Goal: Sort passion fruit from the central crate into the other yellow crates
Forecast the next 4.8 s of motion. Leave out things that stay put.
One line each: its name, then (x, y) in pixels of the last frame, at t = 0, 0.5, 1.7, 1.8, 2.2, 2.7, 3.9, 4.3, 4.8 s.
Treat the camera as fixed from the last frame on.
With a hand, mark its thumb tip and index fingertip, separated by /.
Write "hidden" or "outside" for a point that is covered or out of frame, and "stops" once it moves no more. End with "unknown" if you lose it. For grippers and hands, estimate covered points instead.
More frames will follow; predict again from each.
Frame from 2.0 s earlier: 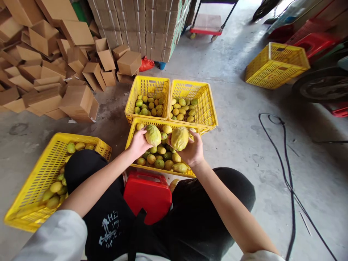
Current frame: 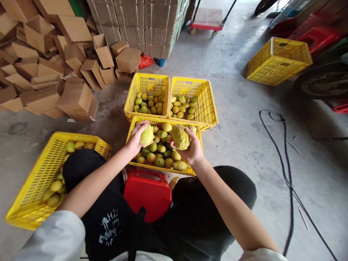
bumpy yellow-green fruit: (146, 136) (149, 134) (148, 137) (149, 138) (147, 132) (146, 131) (151, 133) (150, 133) (152, 131)
ridged dark yellow fruit: (180, 137) (181, 138) (172, 141) (172, 141) (174, 139) stops
left hand: (150, 124)/(149, 123) (149, 124)/(149, 121) (153, 125)/(149, 125) (154, 126)/(149, 125) (143, 123)/(149, 123) (142, 120)/(150, 121) (145, 125)/(153, 123) stops
right hand: (184, 128)/(179, 127) (185, 127)/(178, 127) (177, 134)/(175, 132) (175, 134)/(174, 132) (180, 134)/(175, 131) (176, 133)/(172, 132) (181, 129)/(175, 129) (180, 129)/(175, 130) (183, 129)/(175, 130)

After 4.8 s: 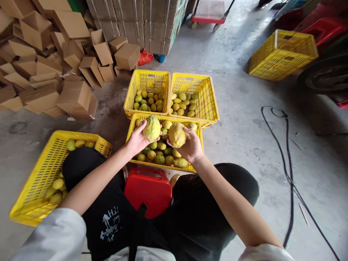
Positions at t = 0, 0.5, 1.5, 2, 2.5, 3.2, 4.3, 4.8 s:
bumpy yellow-green fruit: (152, 128) (151, 131) (151, 132) (149, 131) (150, 131) (149, 132) (151, 132) (156, 137)
ridged dark yellow fruit: (177, 135) (178, 136) (180, 135) (184, 134) (183, 133) (180, 134) (176, 127) (176, 133)
left hand: (147, 121)/(155, 120) (150, 124)/(155, 124) (145, 124)/(153, 122) (145, 117)/(154, 122) (144, 121)/(152, 122) (143, 124)/(152, 123) (148, 125)/(149, 123) (157, 130)/(155, 126)
right hand: (183, 126)/(175, 127) (181, 126)/(175, 128) (187, 126)/(180, 126) (189, 125)/(181, 126) (191, 127)/(183, 124) (191, 127)/(178, 124) (183, 126)/(180, 122) (176, 129)/(174, 128)

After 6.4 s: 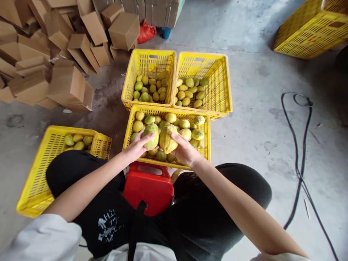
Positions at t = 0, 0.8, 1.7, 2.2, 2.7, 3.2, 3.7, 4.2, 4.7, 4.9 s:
ridged dark yellow fruit: (169, 138) (171, 136) (174, 133) (175, 134) (177, 134) (174, 134) (172, 136) (177, 136) stops
left hand: (156, 134)/(155, 130) (155, 131)/(152, 128) (155, 128)/(157, 127) (148, 123)/(158, 123) (151, 123)/(158, 126) (153, 135)/(158, 122) (156, 139)/(158, 124) (144, 124)/(152, 127) (146, 127)/(149, 126) (139, 125)/(149, 125)
right hand: (171, 132)/(167, 130) (175, 130)/(170, 127) (176, 124)/(170, 124) (182, 125)/(173, 126) (179, 125)/(173, 127) (180, 128)/(174, 127) (181, 130)/(171, 128) (178, 131)/(175, 129) (186, 129)/(177, 127) (184, 130)/(176, 128)

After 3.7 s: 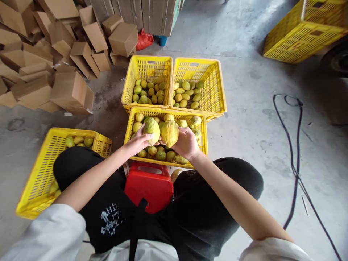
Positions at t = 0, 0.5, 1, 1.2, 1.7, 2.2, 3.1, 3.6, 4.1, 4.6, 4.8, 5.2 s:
bumpy yellow-green fruit: (152, 131) (147, 132) (144, 135) (145, 133) (143, 135) (145, 135) (145, 137) (144, 138) (144, 136) (135, 138) (135, 139) (153, 141)
ridged dark yellow fruit: (170, 133) (175, 134) (173, 134) (174, 134) (178, 139) (174, 143) (178, 142) (174, 140) (179, 140) (163, 140) (155, 86) hidden
left hand: (155, 136)/(156, 123) (144, 123)/(151, 125) (146, 126)/(148, 125) (139, 124)/(148, 124) (143, 126)/(147, 125) (145, 128)/(145, 123) (150, 131)/(150, 126) (143, 125)/(148, 126) (144, 126)/(145, 123) (138, 130)/(135, 131) (137, 130)/(134, 131) (152, 131)/(154, 131)
right hand: (178, 127)/(169, 126) (176, 128)/(172, 127) (183, 126)/(174, 125) (181, 127)/(173, 126) (181, 128)/(175, 129) (174, 134)/(170, 133) (179, 129)/(173, 131) (175, 132)/(171, 129) (179, 130)/(175, 127) (163, 130)/(162, 131) (163, 101)/(159, 102) (156, 170)/(152, 164)

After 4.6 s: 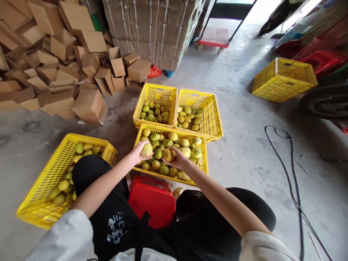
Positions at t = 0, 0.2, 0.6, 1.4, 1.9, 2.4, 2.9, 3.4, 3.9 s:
bumpy yellow-green fruit: (146, 149) (145, 150) (160, 154) hidden hidden hidden hidden hidden hidden
ridged dark yellow fruit: (169, 154) (166, 109) hidden hidden hidden hidden hidden hidden hidden
left hand: (149, 142)/(146, 144) (148, 142)/(145, 143) (160, 145)/(162, 145) (148, 175)/(147, 173) stops
right hand: (169, 145)/(168, 146) (172, 121)/(168, 121) (160, 183)/(156, 177) (165, 176)/(162, 177) (164, 176)/(162, 177) (164, 178)/(162, 177) (164, 178)/(163, 177) (164, 178)/(162, 177) (164, 178)/(161, 175)

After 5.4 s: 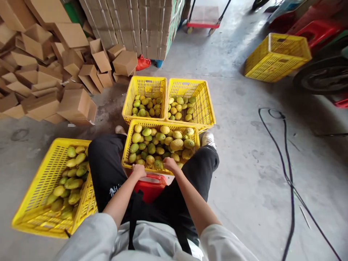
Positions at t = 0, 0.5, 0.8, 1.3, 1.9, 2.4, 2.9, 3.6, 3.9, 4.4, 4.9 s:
large green fruit: hidden hidden hidden hidden (139, 148) (145, 151) (147, 155) (150, 143) (145, 145) (156, 148) (152, 144)
large smooth yellow fruit: hidden hidden hidden (171, 160) (170, 160) (167, 152) (171, 161) (180, 148) (179, 147) (184, 149) (187, 154)
right hand: (162, 165)/(163, 162) (171, 168)/(174, 164) (171, 168)/(172, 162) (169, 157)/(173, 159) (166, 160)/(170, 158) (176, 144)/(163, 144) (176, 156)/(165, 150) (187, 140)/(179, 132) (190, 145)/(179, 136) (193, 147)/(179, 137) (201, 149)/(182, 139)

